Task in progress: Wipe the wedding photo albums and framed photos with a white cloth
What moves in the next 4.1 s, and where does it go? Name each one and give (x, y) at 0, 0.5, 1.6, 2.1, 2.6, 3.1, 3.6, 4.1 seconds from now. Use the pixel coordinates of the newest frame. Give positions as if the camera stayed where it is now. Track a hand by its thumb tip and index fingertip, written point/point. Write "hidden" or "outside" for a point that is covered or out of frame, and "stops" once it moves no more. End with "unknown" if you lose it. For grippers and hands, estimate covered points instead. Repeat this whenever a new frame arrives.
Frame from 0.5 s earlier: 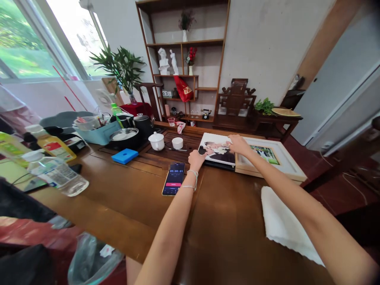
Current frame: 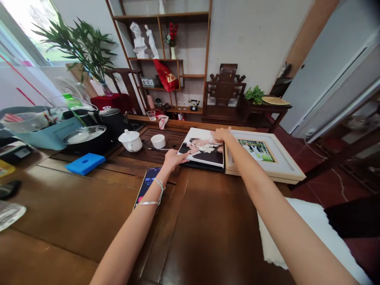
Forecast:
white cloth: (306, 237) (306, 237) (306, 237) (306, 237) (306, 225) (274, 242) (261, 218) (269, 222)
white wedding album with couple portrait cover: (203, 147) (199, 145) outside outside (226, 246) (235, 245) stops
left hand: (191, 154)/(187, 157) (182, 151)/(179, 152) (186, 245)/(180, 225) (192, 226)/(186, 210) (197, 201)/(192, 193) (203, 217)/(193, 189) (205, 217)/(200, 195) (201, 223)/(200, 197)

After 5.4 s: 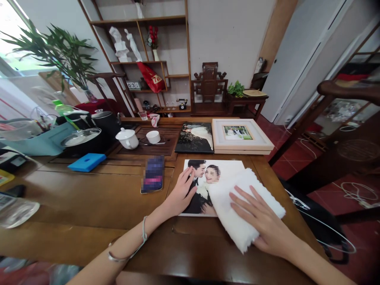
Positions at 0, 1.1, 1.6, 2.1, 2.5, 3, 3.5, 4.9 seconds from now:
white cloth: (245, 206) (239, 173) (241, 175) (237, 195) (224, 185) (223, 193) (237, 182) (238, 172)
left hand: (196, 187)/(198, 170) (194, 185)/(198, 170) (192, 184)/(198, 171) (190, 182)/(197, 170) (190, 181)/(197, 171) (192, 182)/(198, 171) (194, 184)/(200, 175) (191, 183)/(199, 174)
right hand: (251, 223)/(229, 204) (237, 193)/(224, 173) (238, 191)/(224, 170) (241, 220)/(215, 192) (213, 208)/(204, 181) (206, 216)/(201, 189) (231, 198)/(216, 178) (229, 188)/(220, 168)

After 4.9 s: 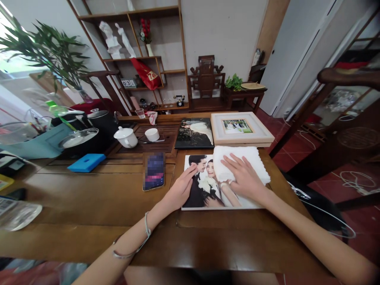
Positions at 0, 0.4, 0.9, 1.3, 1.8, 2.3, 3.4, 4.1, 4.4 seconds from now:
white cloth: (239, 165) (232, 175) (242, 202) (245, 161) (227, 175) (224, 191) (252, 175) (261, 193) (239, 180)
right hand: (231, 181)/(221, 162) (240, 195)/(217, 179) (232, 222)/(219, 193) (239, 175)/(228, 157) (234, 195)/(212, 177) (217, 213)/(204, 188) (234, 187)/(232, 172) (247, 205)/(235, 183) (225, 198)/(217, 177)

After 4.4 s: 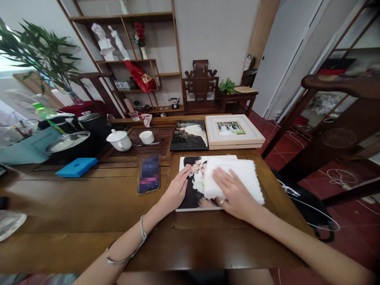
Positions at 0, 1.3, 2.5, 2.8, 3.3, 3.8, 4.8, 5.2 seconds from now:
white cloth: (232, 180) (233, 166) (215, 192) (225, 177) (220, 186) (218, 192) (225, 171) (241, 198)
right hand: (220, 198)/(211, 178) (222, 178)/(214, 164) (203, 216)/(194, 193) (211, 193)/(205, 179) (210, 206)/(202, 189) (211, 216)/(200, 200) (222, 189)/(207, 168) (236, 217)/(218, 190)

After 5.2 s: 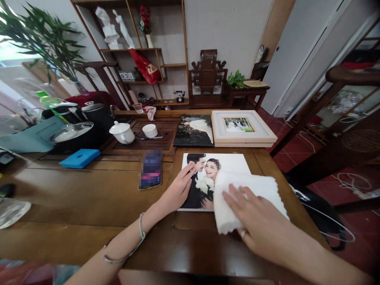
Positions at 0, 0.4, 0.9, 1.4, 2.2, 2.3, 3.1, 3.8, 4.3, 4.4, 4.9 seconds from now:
white cloth: (248, 201) (239, 161) (247, 207) (233, 171) (226, 182) (225, 196) (223, 190) (222, 206) (204, 155) (202, 154) (238, 166)
right hand: (242, 221)/(223, 191) (228, 174)/(220, 157) (232, 227)/(219, 197) (223, 191)/(208, 169) (218, 204)/(201, 179) (224, 225)/(199, 195) (213, 213)/(195, 183) (202, 235)/(194, 197) (195, 161)/(191, 153) (193, 162)/(189, 154) (225, 181)/(216, 162)

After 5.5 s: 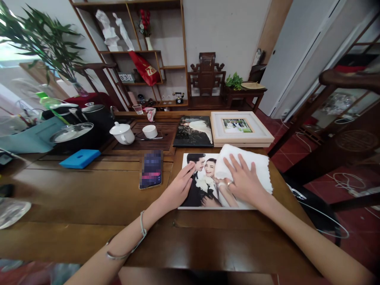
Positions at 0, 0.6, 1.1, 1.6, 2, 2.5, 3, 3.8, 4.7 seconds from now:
white cloth: (244, 168) (239, 164) (225, 176) (242, 195) (231, 164) (221, 191) (230, 184) (211, 156) (222, 178)
right hand: (228, 178)/(224, 159) (227, 175)/(220, 157) (215, 197)/(204, 175) (229, 215)/(216, 189) (220, 177)/(212, 159) (212, 215)/(198, 189) (211, 201)/(208, 176) (201, 165)/(197, 154) (216, 196)/(202, 180)

